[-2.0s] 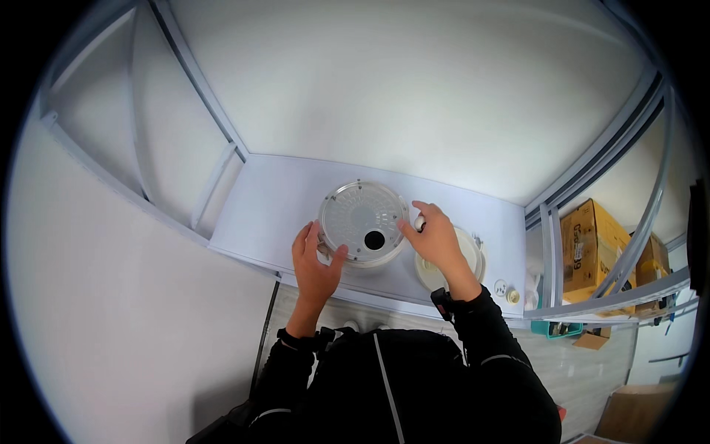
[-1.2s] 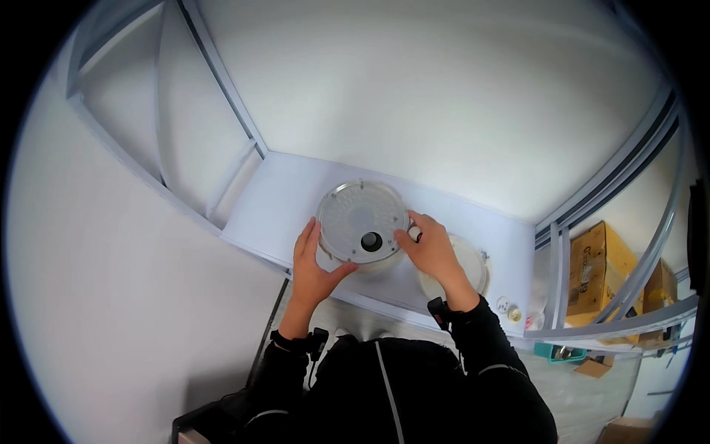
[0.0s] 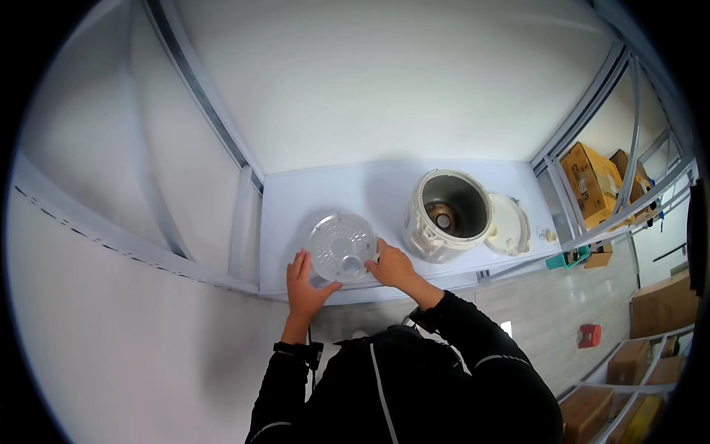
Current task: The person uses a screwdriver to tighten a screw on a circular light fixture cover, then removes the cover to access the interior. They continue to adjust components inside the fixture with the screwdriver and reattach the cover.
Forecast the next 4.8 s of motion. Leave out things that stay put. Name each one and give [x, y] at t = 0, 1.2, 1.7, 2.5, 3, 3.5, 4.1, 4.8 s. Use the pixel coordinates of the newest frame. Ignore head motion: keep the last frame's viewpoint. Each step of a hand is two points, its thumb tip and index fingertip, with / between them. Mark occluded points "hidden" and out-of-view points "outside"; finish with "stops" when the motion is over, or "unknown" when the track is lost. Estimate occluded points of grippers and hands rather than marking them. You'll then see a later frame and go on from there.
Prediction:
stars-and-stripes screwdriver: hidden [447, 266] [523, 246] [533, 239] [510, 271] [485, 276] stops
white rice cooker body: [448, 213] [448, 213] [456, 208] [453, 197] stops
white plastic latch housing: hidden hidden [453, 244] [468, 236] [478, 231] stops
left hand: [337, 285]/[308, 252] [419, 261]/[409, 219] [459, 246]/[448, 236] [475, 242]/[479, 217] [491, 262]/[487, 263] [483, 263]/[480, 266] [480, 257]/[475, 261] [481, 261]/[473, 266]
right hand: [367, 265]/[379, 248] [433, 279]/[430, 244] [510, 257]/[517, 214] [539, 252]/[554, 248] [517, 285]/[521, 276] [496, 289]/[491, 278] [495, 282]/[486, 273] [489, 285]/[488, 270]

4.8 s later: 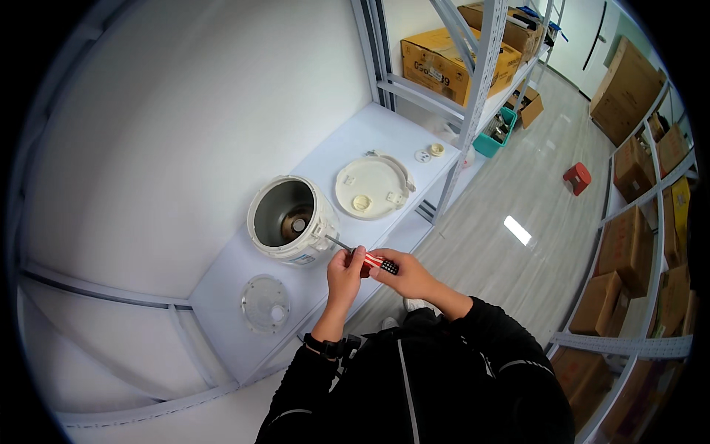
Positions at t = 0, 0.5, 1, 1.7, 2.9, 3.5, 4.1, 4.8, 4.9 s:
left hand: [360, 247]/[361, 254] [358, 250]/[362, 247] [359, 250]/[360, 239] [359, 256]/[355, 242] [357, 257]/[356, 247] [352, 252]/[355, 247] [341, 246]/[349, 239] [323, 239]/[338, 235] [326, 240]/[338, 236]
right hand: [372, 269]/[367, 252] [379, 275]/[368, 251] [376, 266]/[375, 255] [371, 282]/[372, 260] [373, 284]/[374, 262] [374, 282]/[373, 260] [376, 274]/[375, 262] [378, 281]/[377, 259] [382, 281]/[382, 260]

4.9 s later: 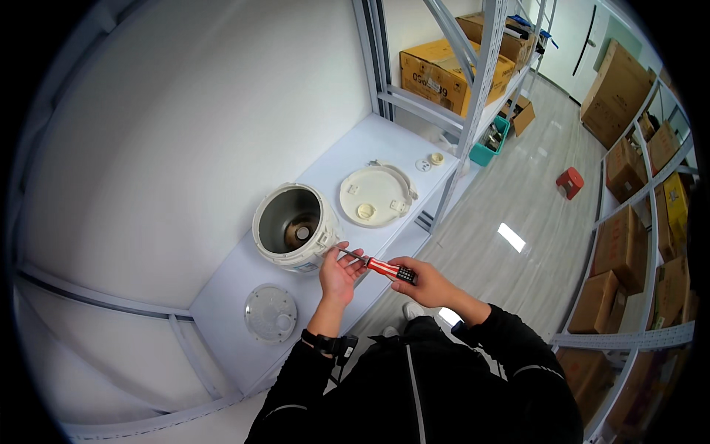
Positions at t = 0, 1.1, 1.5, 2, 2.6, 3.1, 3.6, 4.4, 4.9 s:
stars-and-stripes screwdriver: [378, 266] [405, 218] [400, 204] [400, 185] [350, 222] [348, 219] [345, 218] [377, 203] [387, 209]
white plastic latch housing: [324, 242] [324, 242] [324, 242] [324, 242] [326, 242] [325, 242] [326, 241] [335, 225] [349, 218]
small metal screw: [339, 249] hidden hidden [360, 245] hidden hidden hidden hidden hidden
left hand: [333, 247]/[345, 244] [364, 246]/[365, 247] [362, 247]/[361, 244] [357, 257]/[349, 254] [331, 257]/[317, 262] [330, 255]/[323, 261] [329, 256]/[323, 262] [337, 248]/[319, 246] [357, 232]/[331, 219]
right hand: [391, 286]/[390, 265] [426, 220]/[414, 209] [421, 207]/[405, 190] [398, 204]/[400, 195] [356, 242]/[338, 232] [351, 239]/[339, 230] [348, 238]/[340, 232] [374, 226]/[356, 218] [387, 230]/[377, 224]

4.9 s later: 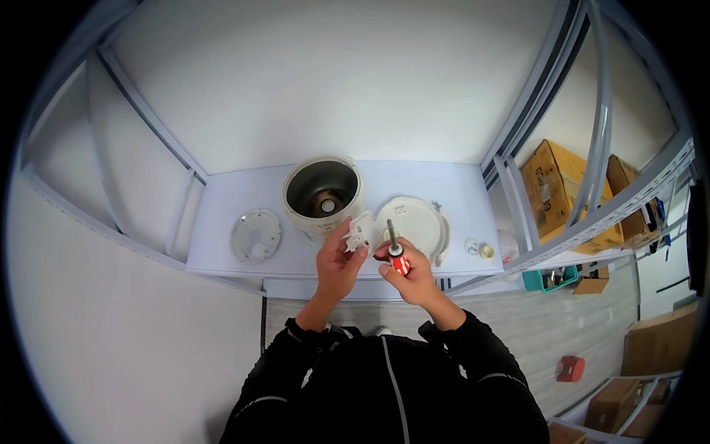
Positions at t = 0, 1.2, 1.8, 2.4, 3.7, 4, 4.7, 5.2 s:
stars-and-stripes screwdriver: [397, 254] [408, 239] [378, 259] [350, 263] [362, 227] stops
white plastic latch housing: [358, 233] [374, 253] [356, 264] [335, 263] [339, 232] stops
left hand: [360, 247]/[351, 219] [369, 253]/[363, 234] [349, 271]/[346, 251] [340, 272]/[341, 237] [337, 244]/[332, 218] stops
right hand: [380, 269]/[378, 257] [393, 255]/[398, 252] [365, 276]/[373, 272] [337, 278]/[341, 264] [350, 243]/[354, 238] stops

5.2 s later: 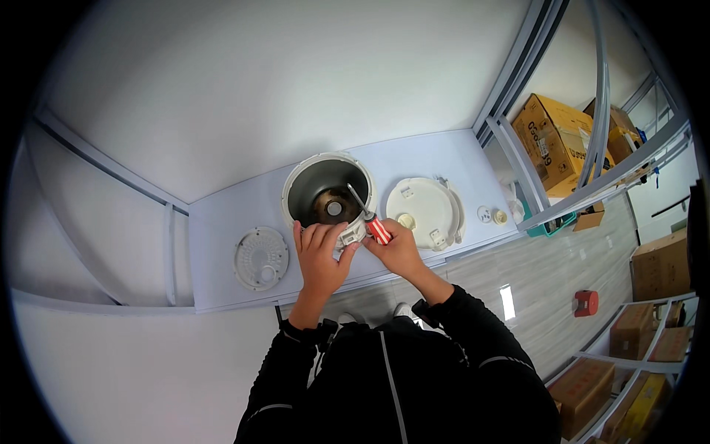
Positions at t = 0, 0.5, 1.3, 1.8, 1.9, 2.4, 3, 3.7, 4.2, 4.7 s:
stars-and-stripes screwdriver: [373, 223] [371, 224] [374, 219] [394, 217] [401, 216] [426, 221] [440, 235] [446, 240] [445, 241] [441, 246]
small metal screw: hidden hidden hidden [386, 248] [386, 248] [393, 240] [400, 231] [400, 220] [399, 221] [395, 222]
left hand: [356, 244]/[345, 226] [354, 247]/[344, 226] [353, 246]/[343, 225] [356, 241]/[345, 221] [363, 244]/[354, 226] [381, 254]/[374, 245] [394, 231]/[396, 229] [395, 223]/[399, 219] [393, 223]/[398, 217] [388, 224]/[393, 218]
right hand: [364, 241]/[370, 232] [365, 240]/[369, 232] [368, 236]/[373, 228] [390, 233]/[391, 227] [396, 232]/[398, 226] [420, 237]/[423, 232] [443, 250]/[443, 235] [452, 251]/[445, 232] [449, 254]/[443, 234] [447, 262]/[444, 237]

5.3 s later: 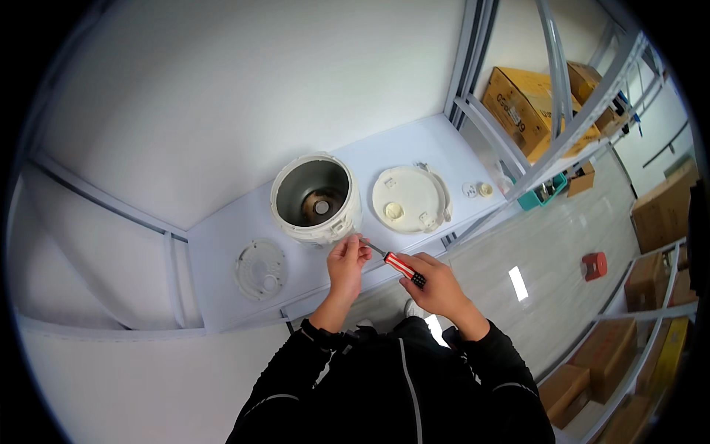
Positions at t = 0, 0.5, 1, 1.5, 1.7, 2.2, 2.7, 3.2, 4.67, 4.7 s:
stars-and-stripes screwdriver: [395, 262] [378, 271] [373, 266] stops
left hand: [352, 235]/[360, 235] [347, 234]/[357, 233] [350, 238]/[356, 233] [350, 237]/[354, 234] [354, 241]/[360, 235] [358, 245]/[362, 240] [366, 252]/[369, 248] [367, 260]/[371, 249] [365, 265]/[369, 244] [365, 264]/[368, 243]
right hand: [404, 281]/[398, 255] [380, 289]/[384, 264] [375, 286]/[379, 266] [384, 288]/[392, 270] [386, 280]/[390, 269] [382, 287]/[391, 271] [375, 294]/[385, 271] [371, 296]/[383, 272] [384, 279]/[380, 269] [386, 275]/[379, 269]

